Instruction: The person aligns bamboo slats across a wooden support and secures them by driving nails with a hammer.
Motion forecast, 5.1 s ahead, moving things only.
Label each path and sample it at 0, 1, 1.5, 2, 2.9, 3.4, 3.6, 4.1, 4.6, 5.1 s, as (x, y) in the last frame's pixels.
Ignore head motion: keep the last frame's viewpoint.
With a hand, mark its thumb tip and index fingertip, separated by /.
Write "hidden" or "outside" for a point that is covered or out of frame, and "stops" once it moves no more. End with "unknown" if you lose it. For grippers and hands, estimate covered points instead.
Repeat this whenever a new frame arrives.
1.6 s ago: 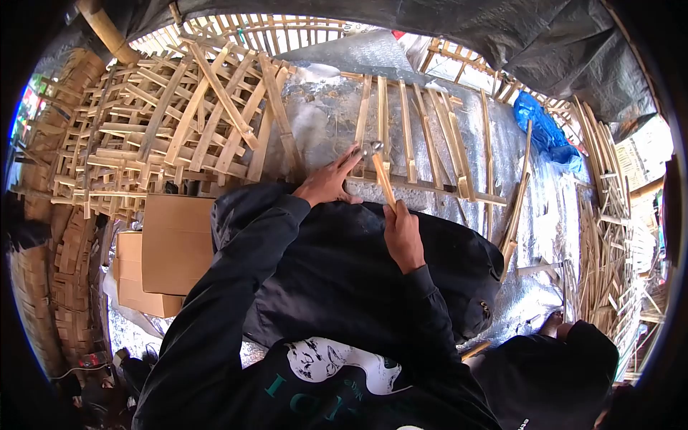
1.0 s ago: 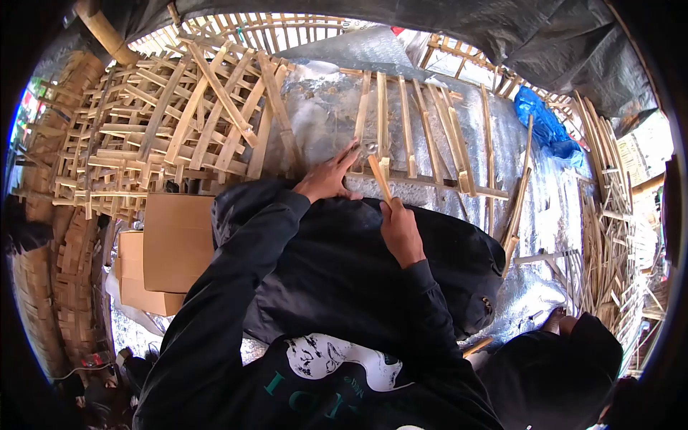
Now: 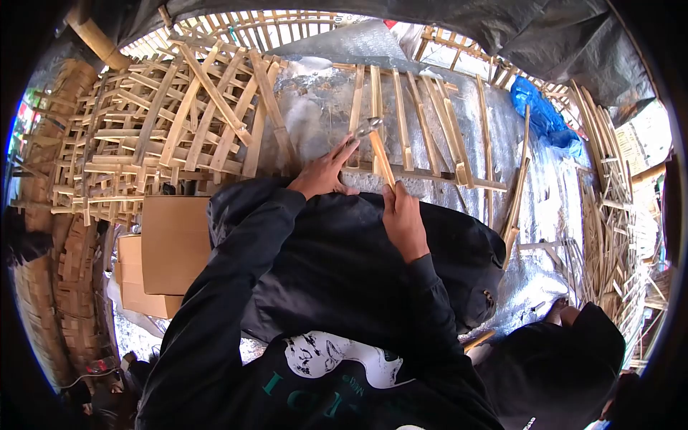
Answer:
hammer with wooden handle: (381, 153) (377, 152) (362, 155) (359, 159) (359, 161) (365, 159) (362, 163) (365, 161) stops
left hand: (358, 195)/(355, 143) (356, 131)/(357, 128) (359, 135)/(350, 129) (356, 133)/(351, 127) (356, 134)/(352, 129) (351, 132)/(352, 127) (356, 136)/(356, 130) (355, 134)/(355, 129) (356, 132)/(355, 112) (349, 168)/(362, 139)
right hand: (384, 188)/(393, 194) (380, 182)/(395, 181) (376, 178)/(388, 167) (375, 179)/(386, 171) (378, 182)/(387, 171) (385, 179)/(392, 170) stops

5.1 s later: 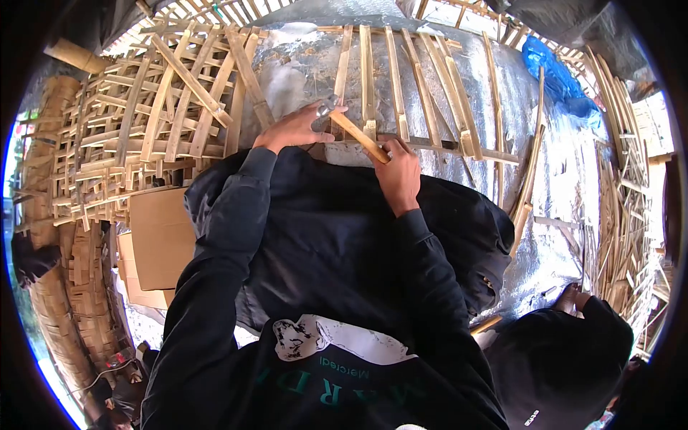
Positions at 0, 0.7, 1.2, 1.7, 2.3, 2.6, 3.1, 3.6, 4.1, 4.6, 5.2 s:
hammer with wooden handle: (354, 130) (355, 132) (359, 143) (366, 127) (357, 135) (363, 143) (365, 120) (350, 103) (346, 116) (365, 129) (367, 142)
left hand: (333, 141)/(347, 107) (327, 140)/(342, 105) (332, 142)/(341, 108) (332, 142)/(341, 109) (332, 141)/(344, 104) (332, 142)/(343, 110) (332, 142)/(343, 108) (332, 144)/(344, 107) (332, 142)/(343, 109) (329, 137)/(330, 112) (338, 129)/(336, 128)
right hand: (372, 150)/(382, 144) (370, 167)/(382, 173) (369, 174)/(380, 179) (367, 169)/(378, 177) (366, 171)/(379, 174) (373, 177)/(383, 181) (370, 164)/(381, 171) (370, 138)/(382, 142) (370, 132)/(385, 132) (368, 161)/(382, 174) (371, 171)/(380, 179)

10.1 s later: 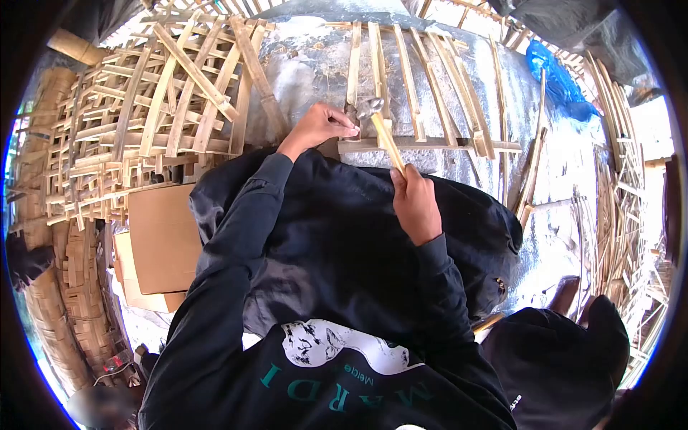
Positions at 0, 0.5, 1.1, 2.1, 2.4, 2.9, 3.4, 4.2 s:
hammer with wooden handle: (385, 137) (419, 124) (418, 123) (368, 96) (367, 109) (392, 116) (378, 124) (376, 123)
left hand: (355, 132)/(356, 129) (354, 156)/(353, 104) (352, 151)/(348, 104) (343, 150)/(357, 116) (340, 147)/(355, 114) (342, 148)/(361, 99) (340, 148)/(355, 107) (347, 146)/(348, 110)
right hand: (394, 172)/(404, 181) (419, 154)/(430, 159) (419, 160)/(432, 155) (377, 124)/(390, 121) (379, 134)/(387, 127) (405, 149)/(409, 131) (414, 148)/(405, 133) (414, 150)/(405, 129)

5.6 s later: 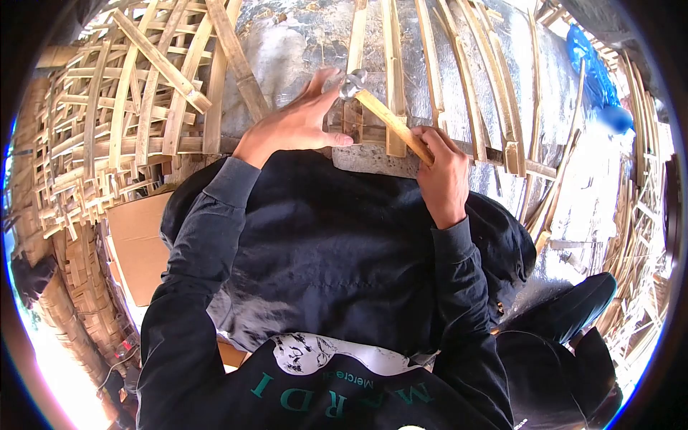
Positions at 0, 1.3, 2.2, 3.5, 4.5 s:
hammer with wooden handle: (386, 116) (395, 145) (371, 158) (386, 139) (387, 124)
right hand: (430, 157)/(420, 132) (398, 201)/(416, 209) (392, 212)/(409, 209) (407, 198)/(422, 192) (410, 186)/(427, 177)

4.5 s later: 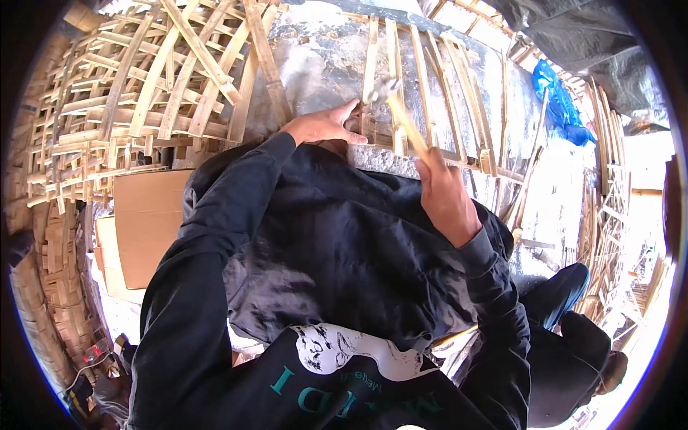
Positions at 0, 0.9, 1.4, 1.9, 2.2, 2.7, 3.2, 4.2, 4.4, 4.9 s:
hammer with wooden handle: (404, 120) (422, 113) (403, 141) (431, 126) (422, 131) (398, 152) (415, 142) (424, 151) (423, 149) (449, 145)
right hand: (420, 164)/(430, 159) (422, 167)/(429, 161) (416, 179)/(426, 176) (422, 174)/(430, 179) (417, 178)/(429, 179) (415, 181)/(426, 179) (414, 183)/(424, 188) (421, 183)/(428, 195) (421, 182)/(428, 196) (441, 178)/(447, 190)

